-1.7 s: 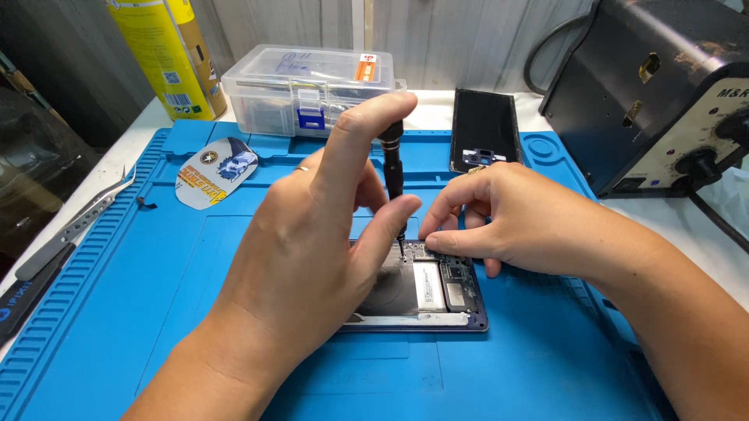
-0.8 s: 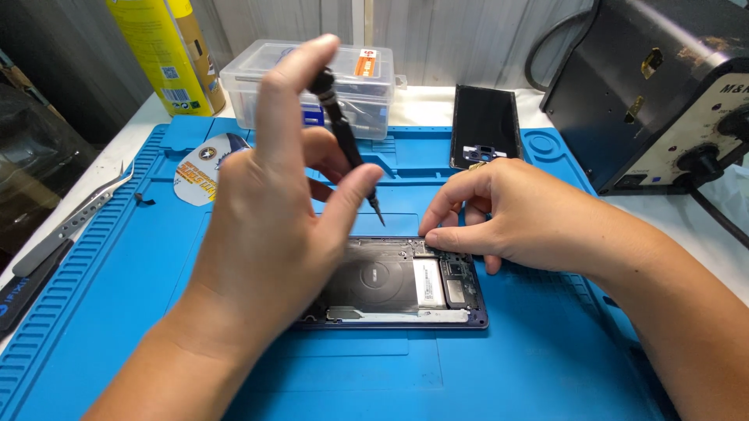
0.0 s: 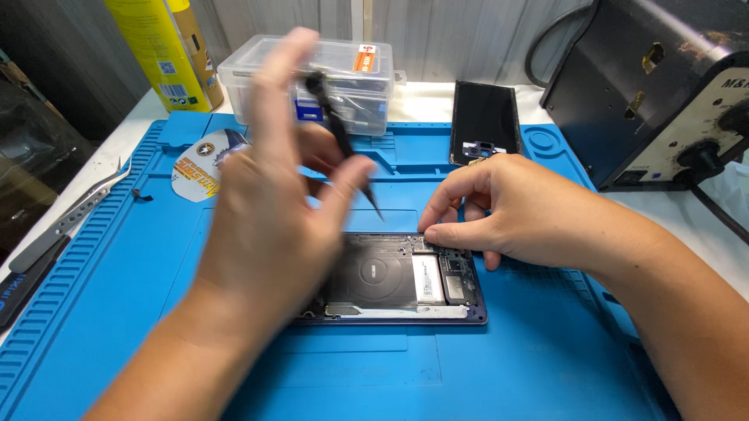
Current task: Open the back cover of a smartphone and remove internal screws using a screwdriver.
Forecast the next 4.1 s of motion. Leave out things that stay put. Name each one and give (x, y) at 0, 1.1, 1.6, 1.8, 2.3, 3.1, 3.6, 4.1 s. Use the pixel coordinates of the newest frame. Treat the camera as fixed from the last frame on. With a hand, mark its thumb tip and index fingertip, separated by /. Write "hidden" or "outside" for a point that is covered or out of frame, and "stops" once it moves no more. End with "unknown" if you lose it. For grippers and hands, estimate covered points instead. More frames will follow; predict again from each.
black precision screwdriver: (343, 143) (385, 158) (400, 156) (418, 157) (409, 154) (405, 158) (401, 161) (332, 120)
left hand: (360, 164)/(302, 38) (390, 179)/(361, 59) (400, 185)/(395, 62) (414, 189)/(432, 66) (407, 176)/(412, 60) (406, 187)/(406, 64) (408, 193)/(399, 66) (359, 153)/(299, 18)

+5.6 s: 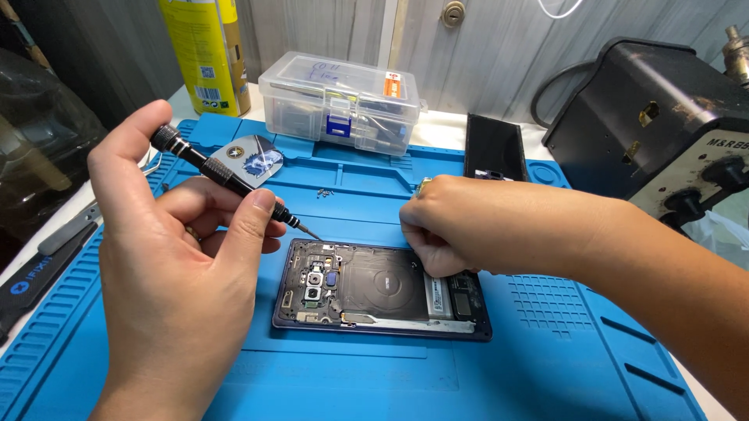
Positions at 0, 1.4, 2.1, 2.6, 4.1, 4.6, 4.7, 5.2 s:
black precision screwdriver: (231, 180) (237, 183) (236, 182) (239, 181) (447, 182) (469, 183) (466, 188) (460, 182)
left hand: (262, 204)/(164, 113) (268, 209)/(176, 113) (268, 211)/(177, 111) (270, 210)/(181, 114) (438, 211)/(460, 97) (450, 203)/(498, 104) (464, 204)/(500, 107) (459, 206)/(487, 103)
right hand: (435, 259)/(440, 263) (431, 260)/(444, 268) (435, 259)/(446, 267) (353, 202)/(354, 202) (467, 254)/(454, 255) stops

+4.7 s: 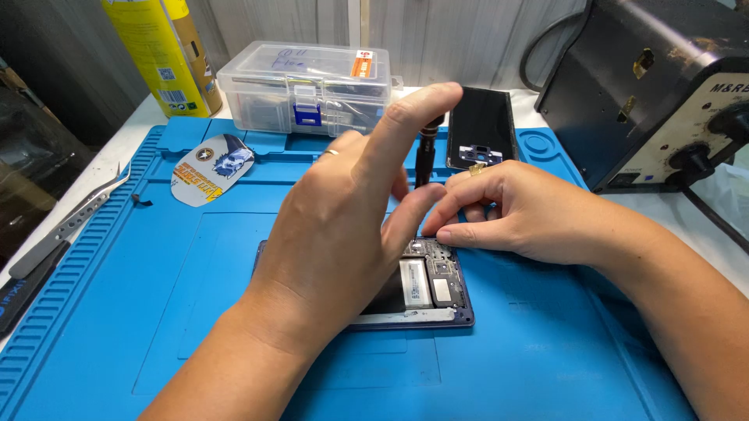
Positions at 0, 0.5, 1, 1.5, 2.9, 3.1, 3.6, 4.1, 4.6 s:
black precision screwdriver: (424, 171) (416, 165) (410, 164) (410, 161) (369, 156) (302, 158) (87, 212) (102, 208) (278, 185)
left hand: (428, 188)/(445, 78) (422, 191)/(430, 75) (415, 190)/(421, 74) (415, 190)/(418, 73) (384, 175)/(340, 55) (328, 183)/(249, 62) (112, 218)/outside (132, 213)/outside (302, 207)/(223, 93)
right hand: (447, 242)/(437, 244) (446, 240)/(436, 243) (445, 239)/(433, 244) (445, 240)/(435, 244) (431, 248)/(438, 248) (434, 256)/(438, 255) (355, 206)/(364, 203) (309, 196)/(307, 192) (438, 230)/(428, 229)

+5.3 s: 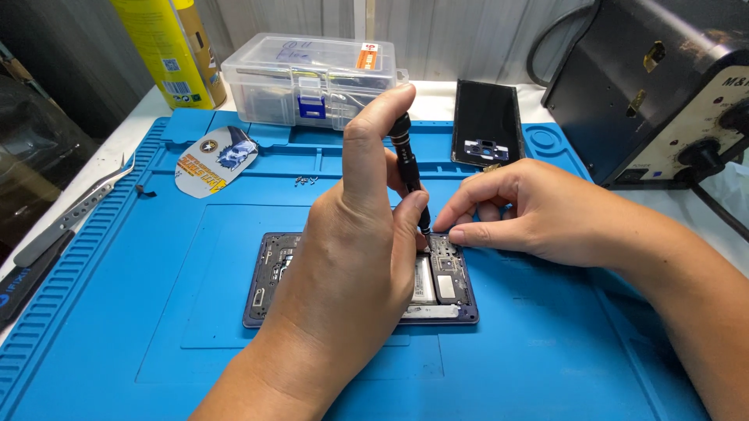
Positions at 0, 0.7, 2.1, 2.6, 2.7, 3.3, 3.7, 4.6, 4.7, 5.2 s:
black precision screwdriver: (410, 175) (448, 167) (433, 164) (423, 168) (412, 156) (250, 111) (328, 117) (473, 162) (464, 161) (464, 162)
left hand: (408, 200)/(396, 83) (438, 194)/(474, 79) (438, 195)/(448, 77) (436, 195)/(424, 68) (425, 184)/(399, 55) (276, 113)/(247, 94) (351, 129)/(315, 70) (455, 184)/(497, 71) (465, 186)/(493, 71) (462, 176)/(482, 66)
right hand: (460, 240)/(445, 238) (459, 240)/(447, 240) (457, 237)/(451, 240) (457, 238)/(445, 238) (459, 239)/(445, 237) (457, 240)/(439, 236) (465, 249)/(444, 238) (464, 246)/(464, 243) (465, 245)/(452, 240) (464, 246)/(458, 243)

